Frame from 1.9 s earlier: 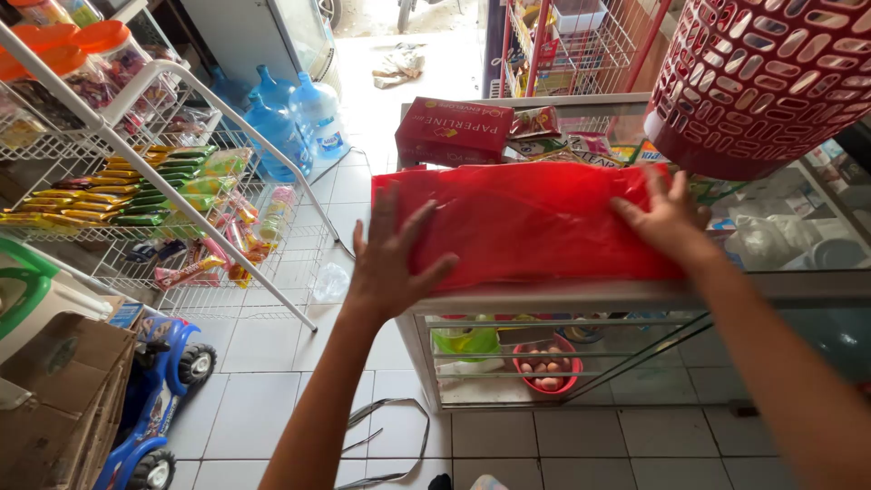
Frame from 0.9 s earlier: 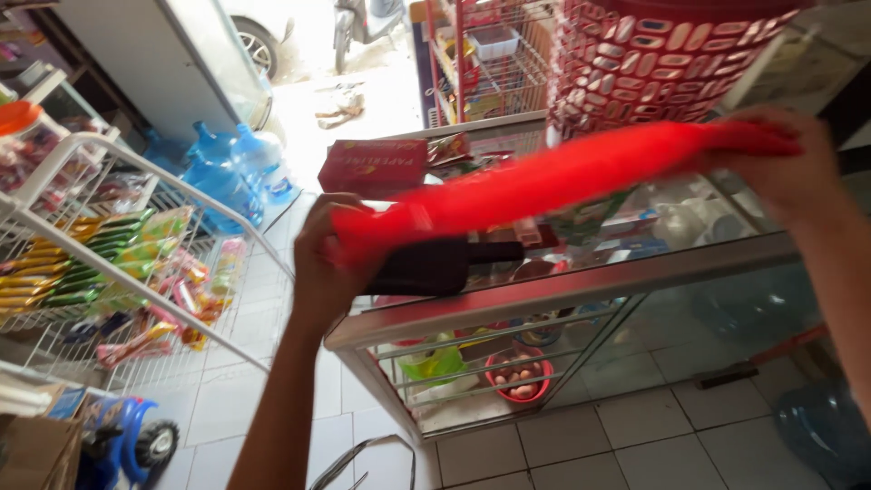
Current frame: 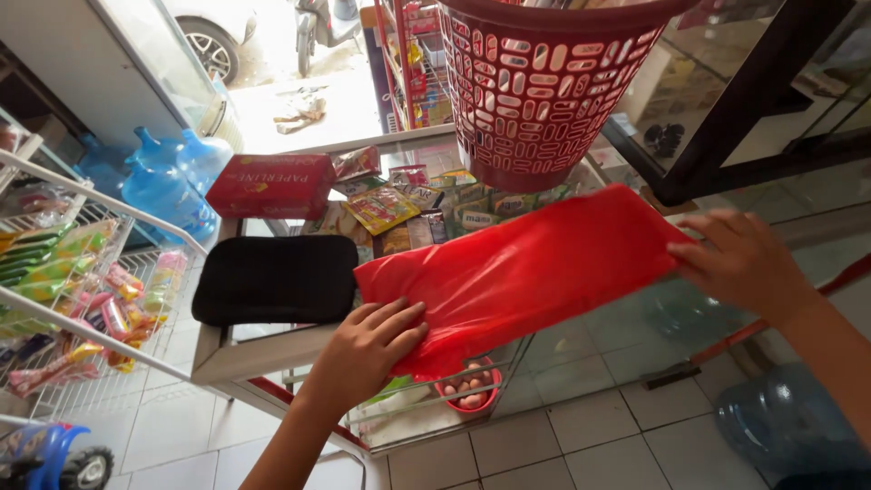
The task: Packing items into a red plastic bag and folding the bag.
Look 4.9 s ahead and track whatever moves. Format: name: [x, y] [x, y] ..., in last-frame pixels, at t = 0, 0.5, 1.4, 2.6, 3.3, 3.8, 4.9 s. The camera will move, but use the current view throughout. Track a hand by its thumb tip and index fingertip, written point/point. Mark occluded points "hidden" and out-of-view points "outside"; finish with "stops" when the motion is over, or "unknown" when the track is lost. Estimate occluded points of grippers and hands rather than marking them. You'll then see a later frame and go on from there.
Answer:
flat red plastic bag: [524, 276] [523, 277] [553, 278] [615, 250] [612, 256] [604, 275] [605, 276]
left hand: [402, 355]/[422, 325] [470, 393]/[478, 364] [532, 408]/[547, 383] [554, 258]/[525, 274] [610, 259]/[601, 199] [602, 270]/[589, 216] [580, 255]/[542, 201]
right hand: [681, 265]/[679, 249] [665, 225]/[658, 223] [604, 379]/[557, 303] [653, 262]/[657, 256] [642, 224]/[688, 192] [603, 242]/[616, 213] [632, 249]/[652, 243]

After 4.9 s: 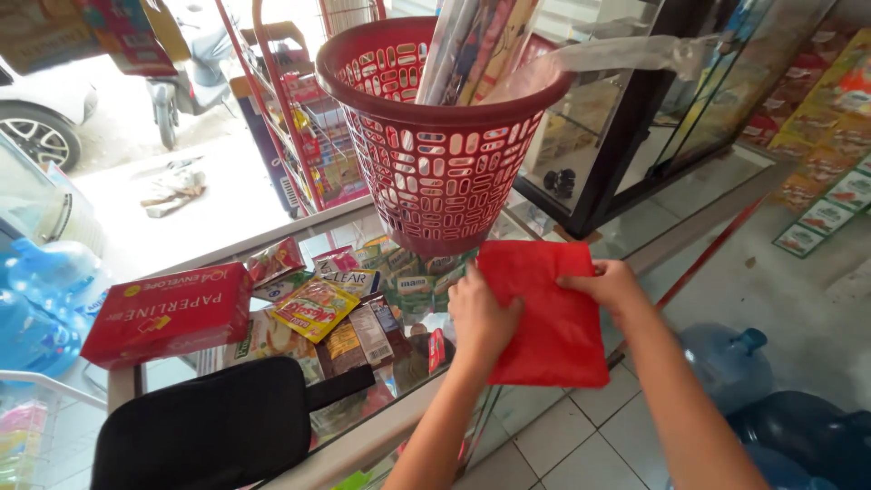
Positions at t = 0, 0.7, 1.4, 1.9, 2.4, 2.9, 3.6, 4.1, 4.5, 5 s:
flat red plastic bag: [544, 313] [508, 329] [468, 309] [468, 317] [461, 312] [463, 314] [604, 373] outside hidden hidden
left hand: [519, 302]/[469, 259] [470, 372]/[475, 348] [427, 322]/[387, 297] [477, 320]/[450, 278] [476, 319]/[435, 282] [478, 322]/[435, 283] [590, 394]/[555, 361] outside unknown
right hand: [558, 281]/[570, 268] [555, 355]/[551, 336] [492, 292]/[508, 292] [464, 283]/[456, 255] [466, 287]/[457, 269] [468, 290]/[457, 270] [656, 331]/[662, 341] outside unknown

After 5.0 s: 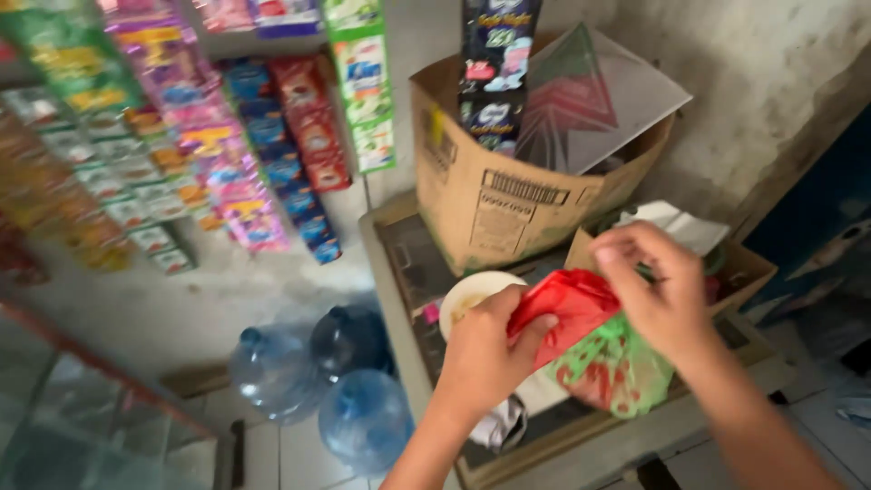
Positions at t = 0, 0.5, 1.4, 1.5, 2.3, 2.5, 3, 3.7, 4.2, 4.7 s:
flat red plastic bag: [565, 310] [552, 192] [594, 114] [592, 108] [594, 108] [608, 128] [490, 316] hidden hidden hidden
clear plastic bag of red bags: hidden hidden [602, 54] [597, 54] [663, 46] [692, 75] [550, 194] outside hidden hidden
white kite with red and green pattern: [588, 102] [596, 80] outside outside [533, 24] [533, 24] hidden hidden hidden hidden
left hand: [552, 321]/[529, 317] [537, 176]/[529, 173] [584, 83]/[563, 91] [583, 77]/[564, 81] [576, 76]/[577, 73] [584, 98]/[584, 94] [421, 312]/[409, 286] unknown
right hand: [602, 252]/[598, 249] [631, 149]/[615, 138] [610, 32]/[594, 18] [607, 33]/[591, 16] outside [687, 0]/outside [435, 176]/[437, 137] unknown

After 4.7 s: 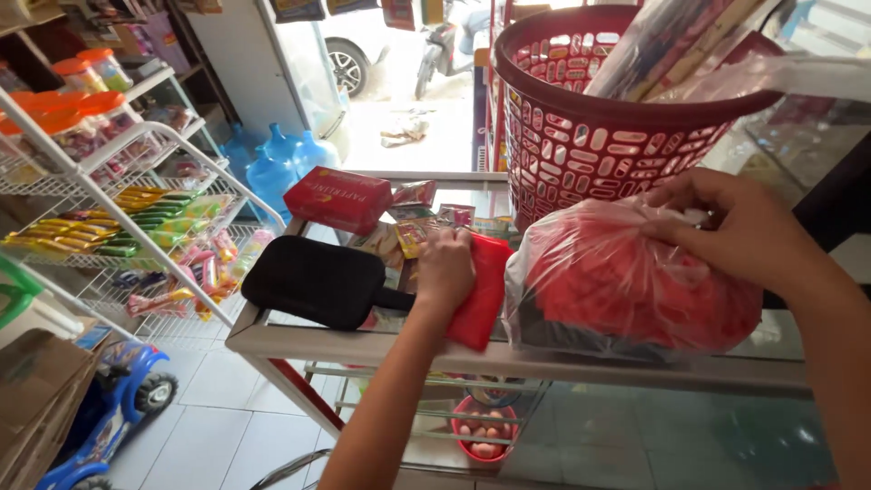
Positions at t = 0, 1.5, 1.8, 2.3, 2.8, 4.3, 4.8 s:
flat red plastic bag: [476, 290] [491, 258] stops
clear plastic bag of red bags: [629, 279] [656, 277] [655, 278] [651, 275] [651, 267] [656, 293] [671, 270]
left hand: [468, 251]/[464, 243] [686, 198]/[687, 188] [682, 207]/[676, 196] [676, 195]/[664, 191] [667, 182]/[665, 170] [686, 251]/[696, 207] [640, 171]/[619, 162]
right hand: [650, 229]/[655, 204] [710, 221]/[719, 195] [715, 205]/[723, 179] [706, 203]/[725, 195] [739, 187]/[747, 166] [721, 243]/[712, 205] [812, 209]/[826, 187]

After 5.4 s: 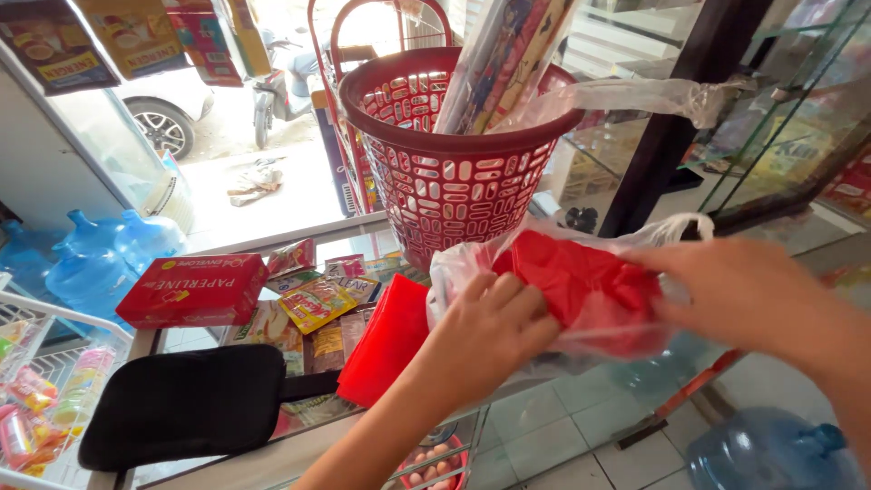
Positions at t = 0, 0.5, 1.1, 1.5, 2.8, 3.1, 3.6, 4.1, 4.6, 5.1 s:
clear plastic bag of red bags: [558, 306] [520, 280] [536, 323] [462, 363] stops
bundle of folded red bags: [578, 286] [549, 261] [529, 126] [372, 321] [294, 417] [326, 409] [296, 418] [324, 421] [302, 471] [267, 391]
left hand: [533, 342]/[544, 326] [539, 349]/[549, 335] [444, 282]/[464, 262] [366, 391]/[365, 305] [315, 473]/[285, 405] [356, 469]/[302, 396] [333, 483]/[281, 397] [223, 466]/[270, 447] [219, 427]/[218, 435] [279, 433]/[222, 396]
right hand: [654, 307]/[629, 255] [585, 307]/[563, 227] [567, 164]/[579, 131] [455, 341]/[386, 356] [373, 394]/[358, 381] [331, 385]/[299, 335] [242, 397]/[229, 290] [278, 302]/[291, 324] [234, 376]/[270, 373] [291, 262]/[313, 307]

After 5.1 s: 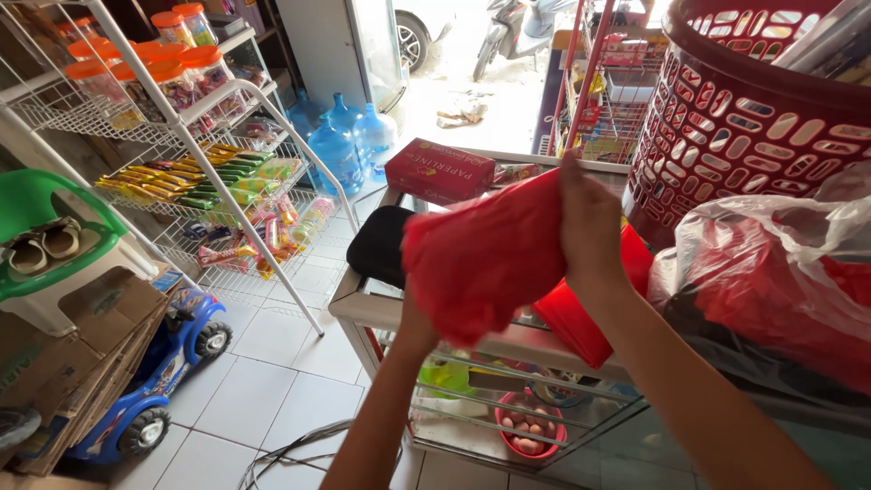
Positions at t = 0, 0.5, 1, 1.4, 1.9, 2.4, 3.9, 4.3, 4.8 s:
flat red plastic bag: [582, 316] [582, 316] [582, 316] [579, 320] [556, 294] [489, 267] [471, 309] [474, 314] [476, 308]
bundle of folded red bags: [487, 259] [508, 219] [450, 234] [457, 266] [463, 262] [440, 284] [431, 242] [428, 241] [415, 255]
left hand: [478, 294]/[454, 246] [461, 270]/[453, 239] [363, 216]/[398, 231] [398, 219]/[382, 210] [462, 268]/[465, 257] [446, 258]/[443, 250] [420, 276]/[408, 280] [432, 282]/[395, 297] [417, 258]/[411, 259]
right hand: [559, 163]/[553, 210] [616, 163]/[595, 205] [530, 226]/[529, 251] [599, 283]/[543, 273] [582, 311]/[567, 265] [501, 211]/[517, 182] [477, 255]/[477, 250] [481, 256]/[481, 249] [484, 249]/[487, 246]

